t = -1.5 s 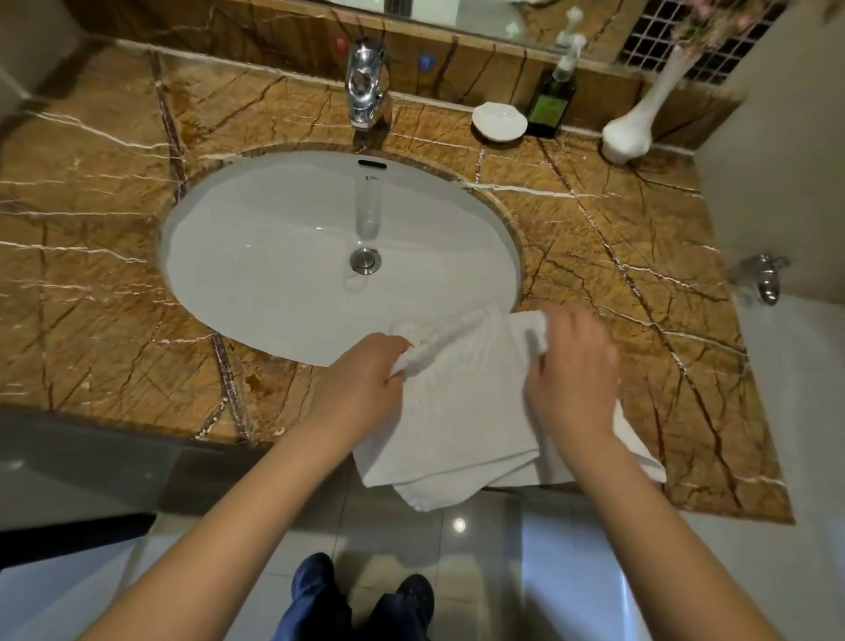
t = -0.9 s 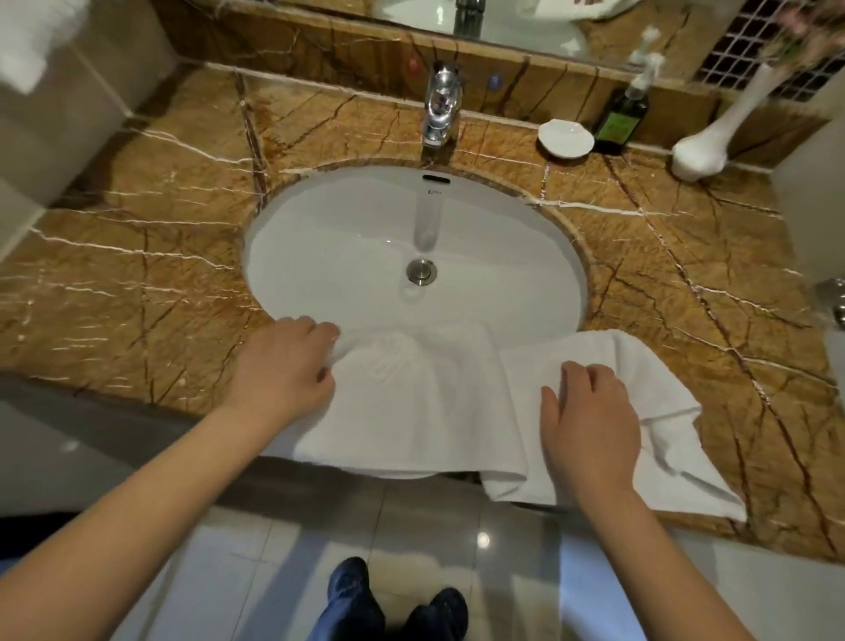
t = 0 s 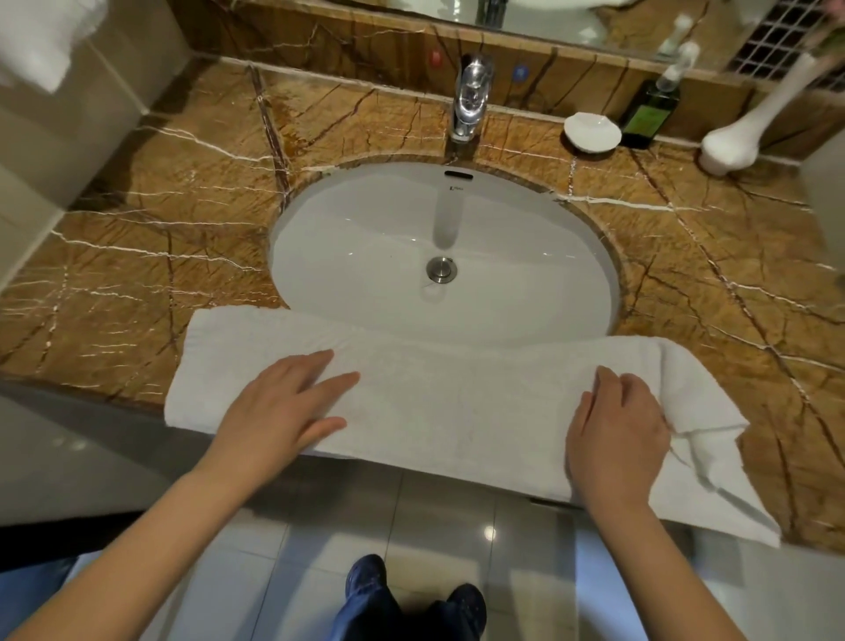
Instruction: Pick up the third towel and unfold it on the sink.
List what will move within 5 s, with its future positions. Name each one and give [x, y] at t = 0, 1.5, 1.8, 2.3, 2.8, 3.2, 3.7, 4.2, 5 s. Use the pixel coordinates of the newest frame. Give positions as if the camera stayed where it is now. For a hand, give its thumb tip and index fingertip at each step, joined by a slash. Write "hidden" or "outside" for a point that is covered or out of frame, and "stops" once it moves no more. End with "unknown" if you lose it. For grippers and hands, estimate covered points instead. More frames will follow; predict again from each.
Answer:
white towel: [465, 410] [435, 408] [443, 406] [462, 409] [470, 370] [468, 372] [475, 377] [512, 419] [506, 413]
left hand: [341, 418]/[346, 383] [644, 487]/[637, 473] [745, 448]/[705, 424] [705, 372]/[706, 371] [695, 312]/[689, 310] [728, 336]/[714, 322] [754, 326]/[718, 306] [689, 311]/[671, 329] [643, 303]/[638, 306]
right hand: [598, 399]/[611, 376] [767, 445]/[752, 409] [771, 453]/[758, 409] [771, 448]/[769, 408] [747, 460]/[738, 430] [748, 422]/[750, 409] [776, 427]/[764, 408] [778, 426]/[777, 423] [774, 428]/[773, 428]

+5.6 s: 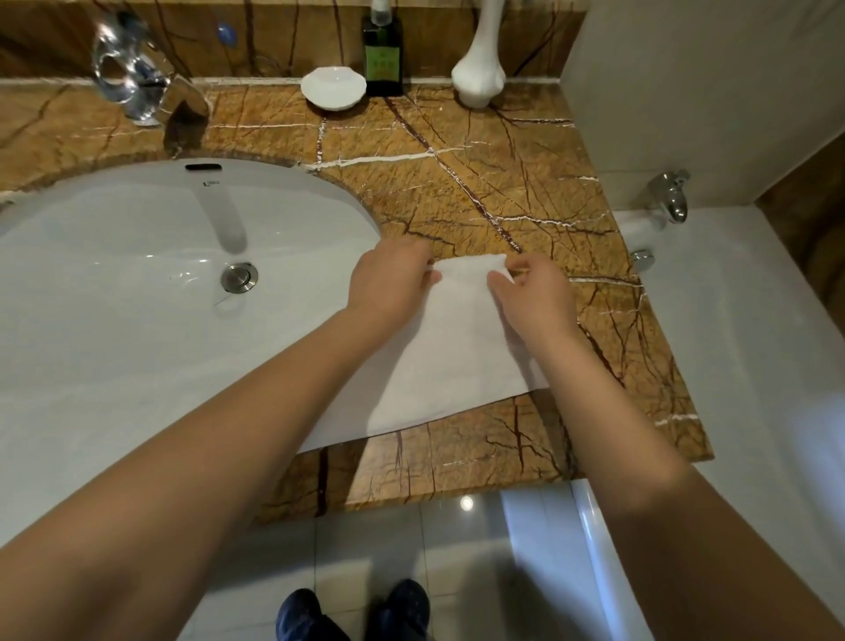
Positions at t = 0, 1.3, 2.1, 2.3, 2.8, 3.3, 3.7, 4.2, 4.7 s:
white towel: [158, 403] [265, 430] [245, 436] [234, 440] [223, 444] [195, 433] [197, 442] [178, 438] [174, 432]
left hand: [436, 263]/[422, 260] [311, 334]/[282, 348] [154, 398]/[128, 397] [76, 409]/[1, 406] [3, 436]/[34, 394] outside [160, 418]/[180, 375] [193, 523]/[193, 486] [166, 481]/[169, 480]
right hand: [495, 265]/[506, 262] [542, 397]/[557, 350] [231, 457]/[250, 388] [247, 459]/[266, 395] [184, 376]/[189, 333] [269, 338]/[297, 342] [245, 400]/[271, 358] [200, 500]/[213, 436] [213, 466]/[235, 467]

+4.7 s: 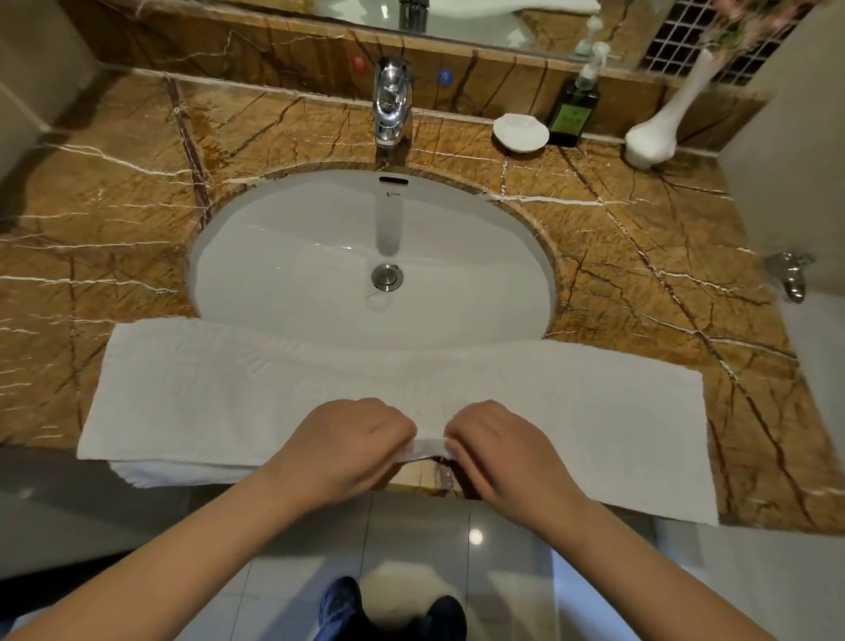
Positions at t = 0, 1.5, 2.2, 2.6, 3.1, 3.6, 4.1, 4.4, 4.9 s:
white towel: [409, 403] [400, 416] [397, 422] [399, 418] [396, 411] [385, 410] [432, 406] [440, 410] [426, 407]
left hand: [406, 442]/[397, 442] [375, 491]/[373, 487] [394, 380]/[390, 375] [388, 378]/[393, 364] [382, 357]/[386, 356] [558, 411]/[561, 383] [512, 392]/[515, 350] [285, 372]/[275, 341] [265, 364]/[274, 330]
right hand: [445, 439]/[451, 444] [494, 456]/[473, 421] [546, 371]/[547, 376] [553, 355]/[555, 358] [557, 361]/[554, 339] [605, 387]/[607, 353] [654, 390]/[662, 351] [518, 376]/[523, 334] [515, 390]/[526, 350]

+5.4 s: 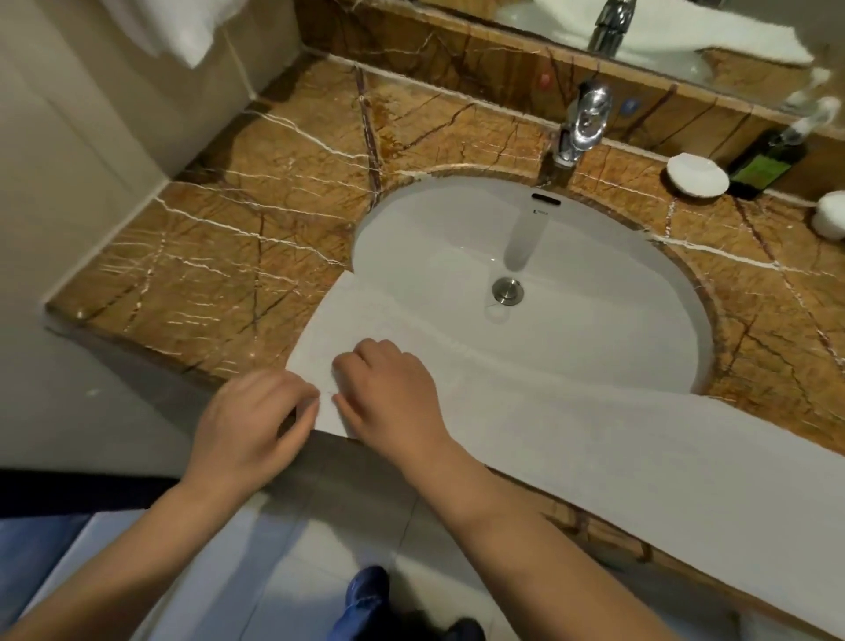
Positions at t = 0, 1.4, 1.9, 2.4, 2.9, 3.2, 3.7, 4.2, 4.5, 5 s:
white towel: [554, 443] [518, 436] [512, 434] [514, 434] [514, 432] [510, 425] [490, 399] [485, 396] [482, 398] [477, 395]
left hand: [315, 402]/[312, 399] [264, 387]/[267, 378] [247, 375]/[258, 373] [302, 342]/[284, 335] [292, 345]/[294, 331] [257, 319]/[265, 310] [227, 307]/[248, 305] [221, 309]/[245, 308] [218, 309]/[240, 306] [448, 429]/[441, 424]
right hand: [340, 394]/[349, 374] [317, 382]/[324, 384] [317, 393]/[304, 372] [322, 397]/[302, 357] [319, 390]/[307, 363] [394, 403]/[383, 389] [439, 400]/[436, 396] [475, 427]/[471, 407] [538, 440]/[518, 415] [530, 446]/[519, 428]

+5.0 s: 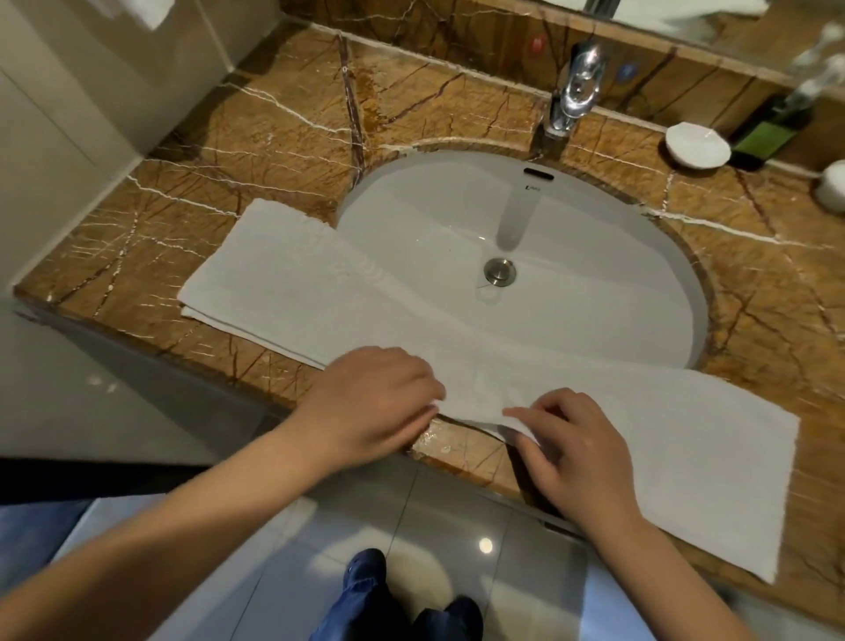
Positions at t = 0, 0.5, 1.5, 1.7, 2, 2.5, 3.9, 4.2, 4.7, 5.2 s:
white towel: [462, 375] [459, 374] [459, 373] [454, 374] [451, 371] [449, 373] [453, 369] [464, 370] [469, 422] [492, 429]
left hand: [430, 409]/[425, 405] [474, 399]/[471, 417] [516, 431]/[505, 428] [548, 435]/[538, 444] [556, 432]/[554, 444] [619, 462]/[608, 464] [640, 507]/[650, 500] [590, 397]/[585, 379] [524, 432]/[499, 384] [432, 378]/[426, 339]
right hand: [516, 427]/[506, 409] [520, 433]/[505, 407] [599, 468]/[586, 421] [623, 461]/[601, 431] [627, 476]/[610, 432] [696, 478]/[670, 448] [783, 386]/[787, 406] [660, 399]/[678, 371] [640, 459]/[665, 410] [624, 445]/[640, 395]

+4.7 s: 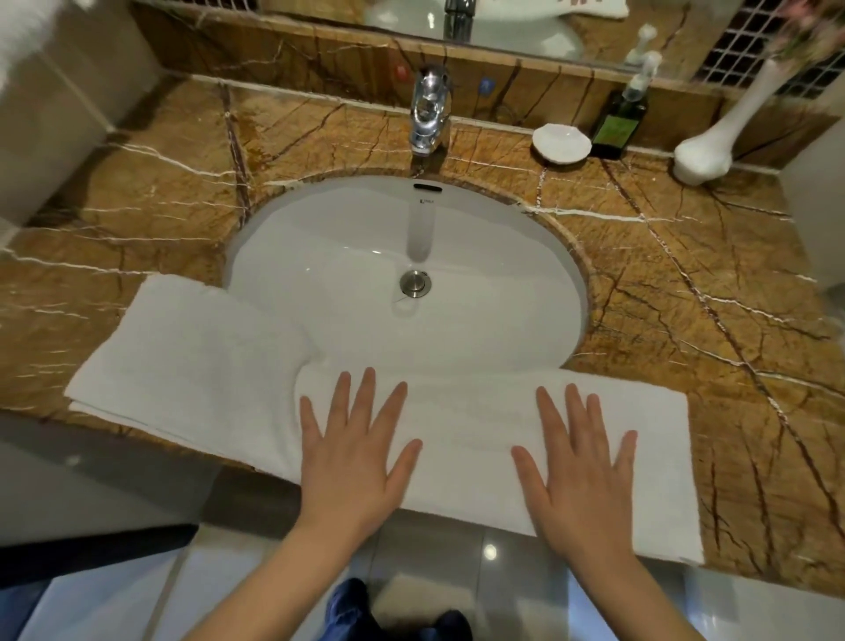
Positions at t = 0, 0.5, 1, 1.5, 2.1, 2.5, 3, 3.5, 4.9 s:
white towel: [376, 436] [399, 439] [397, 442] [382, 427] [382, 427] [370, 422] [394, 423] [449, 425] outside
left hand: [412, 437]/[394, 394] [315, 401]/[316, 363] [276, 395]/[276, 348] [285, 392]/[283, 359] [420, 397]/[448, 380] [405, 394]/[447, 367] [407, 393]/[408, 386] [439, 322]/[443, 318] unknown
right hand: [522, 444]/[545, 392] [503, 433]/[521, 383] [573, 455]/[596, 408] [574, 455]/[596, 408] [445, 518]/[432, 539] [390, 465]/[391, 489] [424, 466]/[427, 470] [531, 449]/[546, 448] unknown

